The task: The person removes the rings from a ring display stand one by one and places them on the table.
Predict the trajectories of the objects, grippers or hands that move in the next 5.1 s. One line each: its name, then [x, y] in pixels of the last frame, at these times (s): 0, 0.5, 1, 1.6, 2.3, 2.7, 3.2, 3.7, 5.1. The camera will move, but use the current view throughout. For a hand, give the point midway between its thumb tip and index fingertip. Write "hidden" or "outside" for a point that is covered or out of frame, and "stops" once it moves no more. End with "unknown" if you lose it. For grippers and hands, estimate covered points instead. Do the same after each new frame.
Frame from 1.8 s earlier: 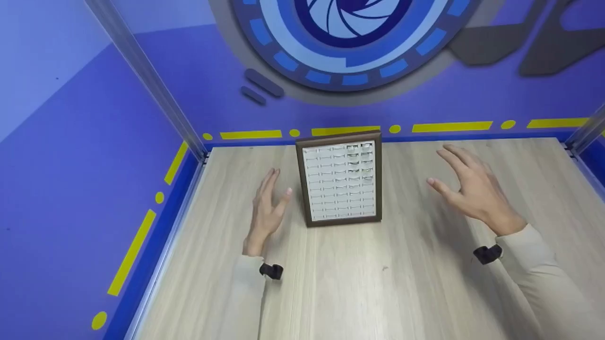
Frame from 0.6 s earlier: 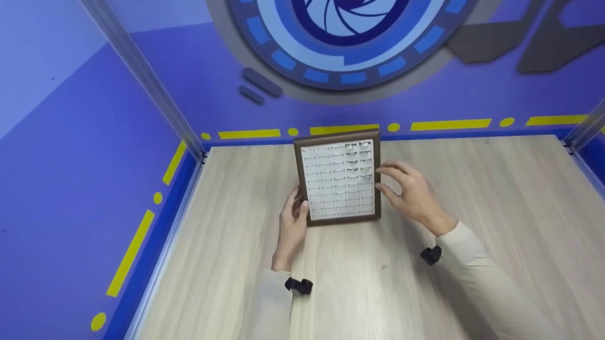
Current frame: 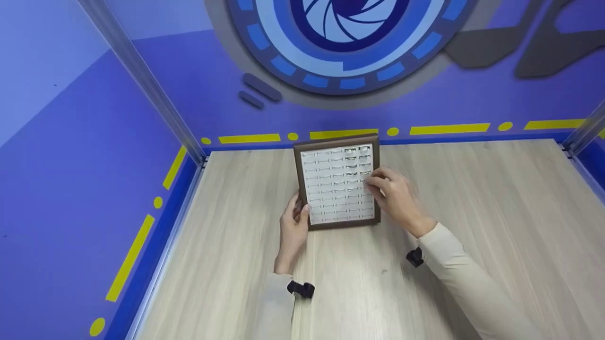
silver ring: [366, 182] [366, 182] [366, 182] [377, 183] [392, 189] [395, 195] [396, 204] [396, 206] hidden
right hand: [369, 187] [368, 186] [370, 187] [382, 190] [396, 197] [400, 203] [401, 209] [402, 211] [380, 181]

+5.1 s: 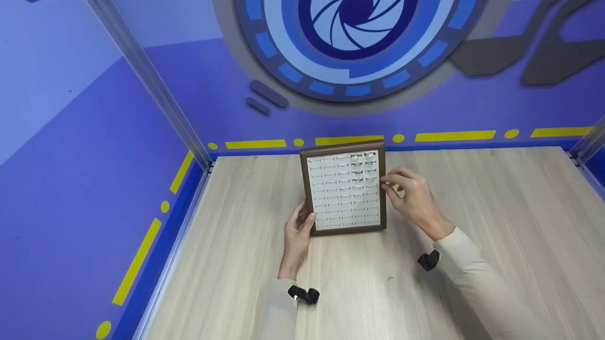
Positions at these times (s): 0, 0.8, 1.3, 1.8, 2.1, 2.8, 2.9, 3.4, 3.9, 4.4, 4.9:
gold ring: [372, 180] [372, 179] [371, 179] [371, 179] [373, 181] [392, 184] [395, 186] [405, 194] [411, 200] [414, 207] [414, 212]
right hand: [386, 187] [376, 184] [377, 184] [376, 185] [378, 186] [397, 189] [400, 190] [411, 201] [417, 208] [420, 213] [419, 216]

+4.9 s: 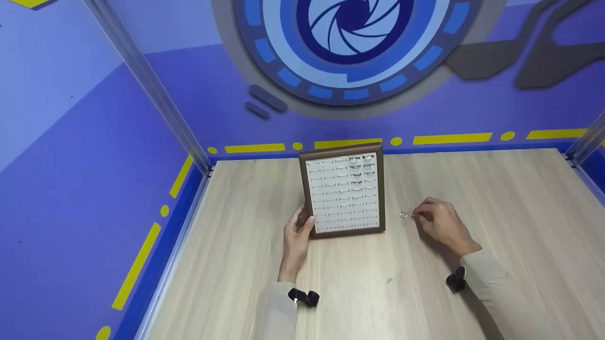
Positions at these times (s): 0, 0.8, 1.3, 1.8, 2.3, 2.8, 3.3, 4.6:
right hand: [417, 218] [419, 221] [420, 221] [421, 214] [410, 191] [389, 180] [375, 178] [373, 180]

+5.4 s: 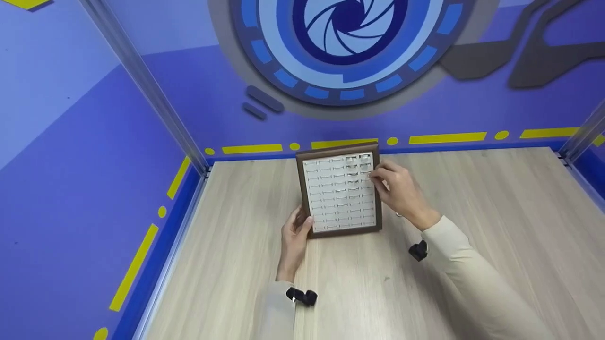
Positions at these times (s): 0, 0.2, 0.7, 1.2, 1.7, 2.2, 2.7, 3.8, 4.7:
thin metal ring: [369, 175] [373, 177] [388, 180] [403, 186] [413, 193] [418, 202] [420, 209] stops
right hand: [374, 182] [377, 183] [392, 189] [408, 196] [417, 202] [422, 208] [425, 213] stops

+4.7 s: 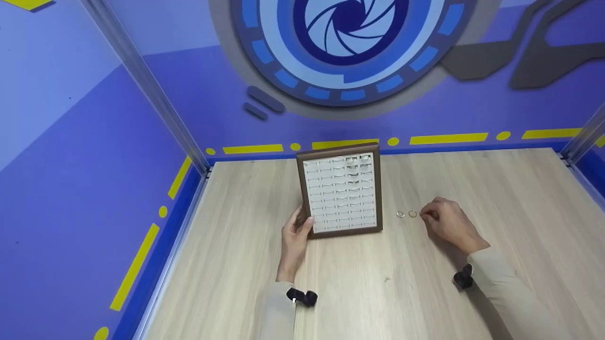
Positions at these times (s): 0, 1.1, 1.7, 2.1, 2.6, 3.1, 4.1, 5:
silver ring: [366, 166] [366, 166] [366, 166] [366, 166] [365, 165] [365, 166] [377, 172] [396, 191]
right hand: [425, 219] [404, 183] [383, 172] [374, 171] [368, 170] [369, 171] [381, 179] [400, 198]

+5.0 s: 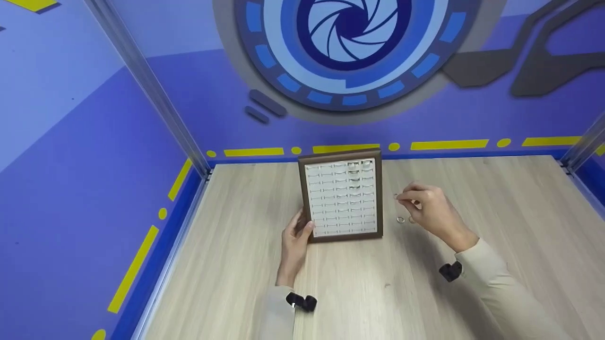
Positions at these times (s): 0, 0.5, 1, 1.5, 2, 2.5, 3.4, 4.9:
silver ring: [397, 196] [399, 208] [400, 218] [402, 226] stops
right hand: [401, 203] [405, 216] [405, 226] [407, 232] [407, 235] [406, 235] [406, 218] [374, 173]

